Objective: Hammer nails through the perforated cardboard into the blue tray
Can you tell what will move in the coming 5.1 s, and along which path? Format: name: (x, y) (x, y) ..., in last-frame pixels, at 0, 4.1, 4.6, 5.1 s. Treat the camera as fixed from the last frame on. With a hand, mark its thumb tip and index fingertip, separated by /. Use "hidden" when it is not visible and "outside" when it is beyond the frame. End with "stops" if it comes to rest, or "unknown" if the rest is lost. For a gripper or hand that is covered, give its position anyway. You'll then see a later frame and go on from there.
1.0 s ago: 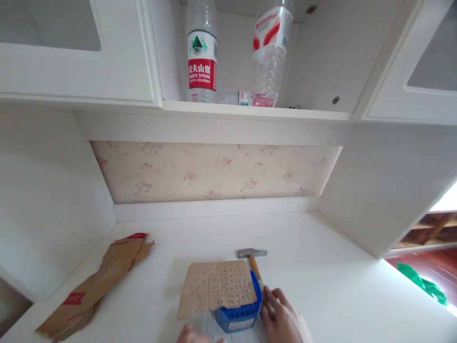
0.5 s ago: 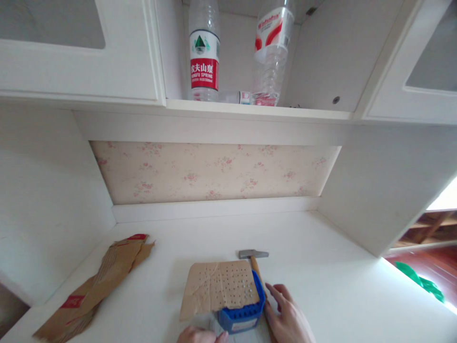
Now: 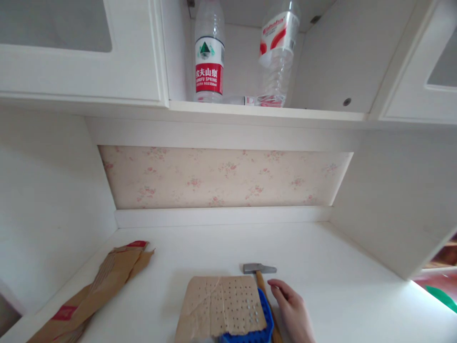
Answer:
perforated cardboard piece: (221, 308) (211, 283) (216, 287) (238, 294)
bunch of metal nails: (247, 314) (218, 256) (227, 259) (253, 272)
left hand: (205, 306)/(204, 290) (197, 302)/(201, 313) (200, 296)/(198, 315) (220, 292)/(215, 282)
right hand: (272, 283)/(265, 283) (265, 298)/(251, 295) (261, 295)/(257, 285) (262, 291)/(258, 281)

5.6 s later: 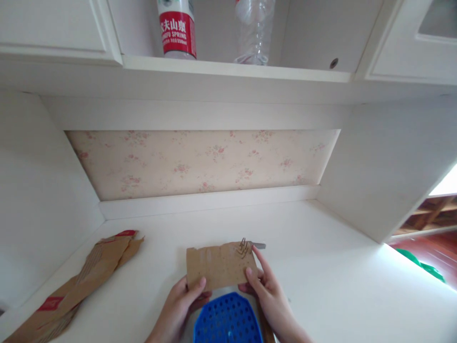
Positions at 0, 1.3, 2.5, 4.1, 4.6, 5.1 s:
perforated cardboard piece: (221, 266) (217, 275) (196, 262) (200, 259) stops
bunch of metal nails: (243, 249) (240, 267) (211, 263) (218, 273) stops
right hand: (250, 265)/(254, 248) (249, 269)/(243, 268) (219, 272)/(226, 274) (224, 271)/(220, 273) unknown

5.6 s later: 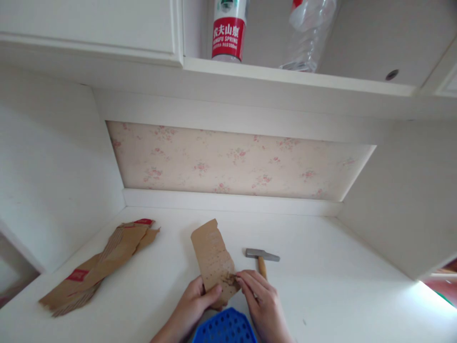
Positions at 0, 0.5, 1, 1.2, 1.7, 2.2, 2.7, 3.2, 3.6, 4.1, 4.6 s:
bunch of metal nails: (230, 279) (227, 279) (227, 275) (215, 268) (221, 267) (231, 276) (231, 283) (221, 281) (209, 273) (224, 273) (229, 280)
left hand: (222, 285)/(225, 279) (221, 283)/(222, 279) (222, 282)/(224, 281) (216, 276)/(214, 272) (218, 275)/(214, 273) (222, 280)/(221, 277) (223, 286)/(227, 278) (221, 283)/(225, 272) (212, 277)/(212, 267) (217, 276)/(217, 267) (221, 280)/(222, 273)
right hand: (240, 281)/(231, 280) (242, 276)/(236, 262) (234, 281)/(227, 285) (239, 277)/(233, 287) (246, 280)/(238, 286) (241, 276)/(234, 266) (239, 280)/(231, 283) (234, 280)/(225, 275) (240, 282)/(232, 287) (242, 287)/(237, 295) (237, 284)/(228, 277)

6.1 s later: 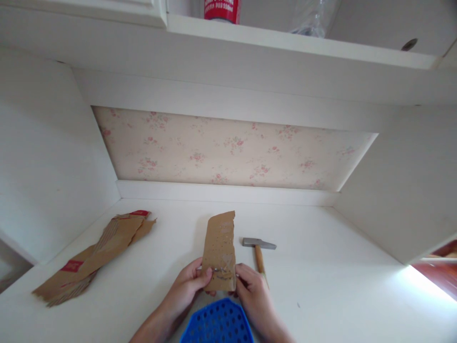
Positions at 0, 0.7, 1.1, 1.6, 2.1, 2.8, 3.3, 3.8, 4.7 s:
perforated cardboard piece: (219, 252) (215, 249) (216, 248) (215, 248) (206, 239) (214, 249) (217, 252) (216, 245) (214, 249)
bunch of metal nails: (221, 272) (215, 264) (216, 263) (216, 264) (229, 265) (226, 267) (226, 272) (222, 269) (235, 270)
left hand: (215, 271)/(220, 262) (211, 265)/(215, 258) (210, 264)/(215, 258) (212, 264)/(213, 257) (202, 261)/(199, 253) (217, 265)/(215, 262) (217, 268)/(219, 265) (215, 267)/(217, 262) (215, 263)/(214, 262)
right hand: (231, 274)/(224, 286) (234, 270)/(225, 278) (234, 271)/(226, 277) (237, 271)/(227, 273) (238, 270)/(232, 277) (230, 273)/(224, 267) (228, 278)/(220, 283) (226, 277)/(220, 293) (240, 267)/(231, 262)

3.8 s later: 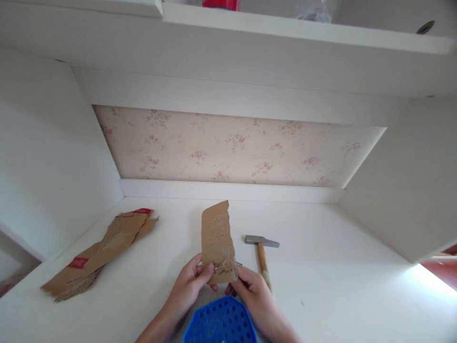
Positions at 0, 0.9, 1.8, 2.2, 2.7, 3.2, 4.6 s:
perforated cardboard piece: (218, 243) (216, 247) (220, 246) (218, 242) (212, 239) (220, 249) (227, 254)
bunch of metal nails: (224, 267) (237, 268) (226, 267) (220, 265) (232, 266) (240, 268) hidden
right hand: (229, 275)/(223, 290) (243, 265)/(234, 260) (231, 274)/(226, 272) (237, 267)/(223, 266) (239, 271)/(228, 274) (241, 264)/(234, 260) (235, 278)/(220, 283)

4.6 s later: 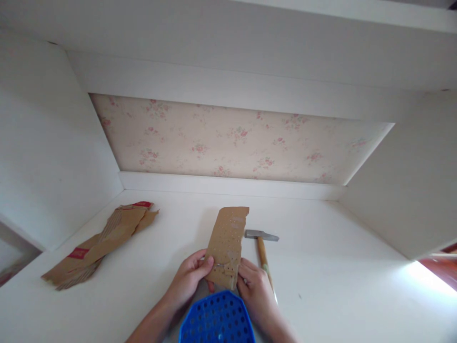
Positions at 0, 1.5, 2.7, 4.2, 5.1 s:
perforated cardboard piece: (227, 247) (227, 245) (231, 250) (209, 226) (239, 267)
left hand: (216, 259)/(221, 257) (218, 258)/(222, 257) (220, 262)/(225, 259) (206, 248)/(206, 247) (203, 257)/(206, 244)
right hand: (235, 271)/(220, 275) (230, 272)/(215, 284) (226, 276)/(216, 286) (249, 258)/(246, 270) (249, 256)/(244, 253)

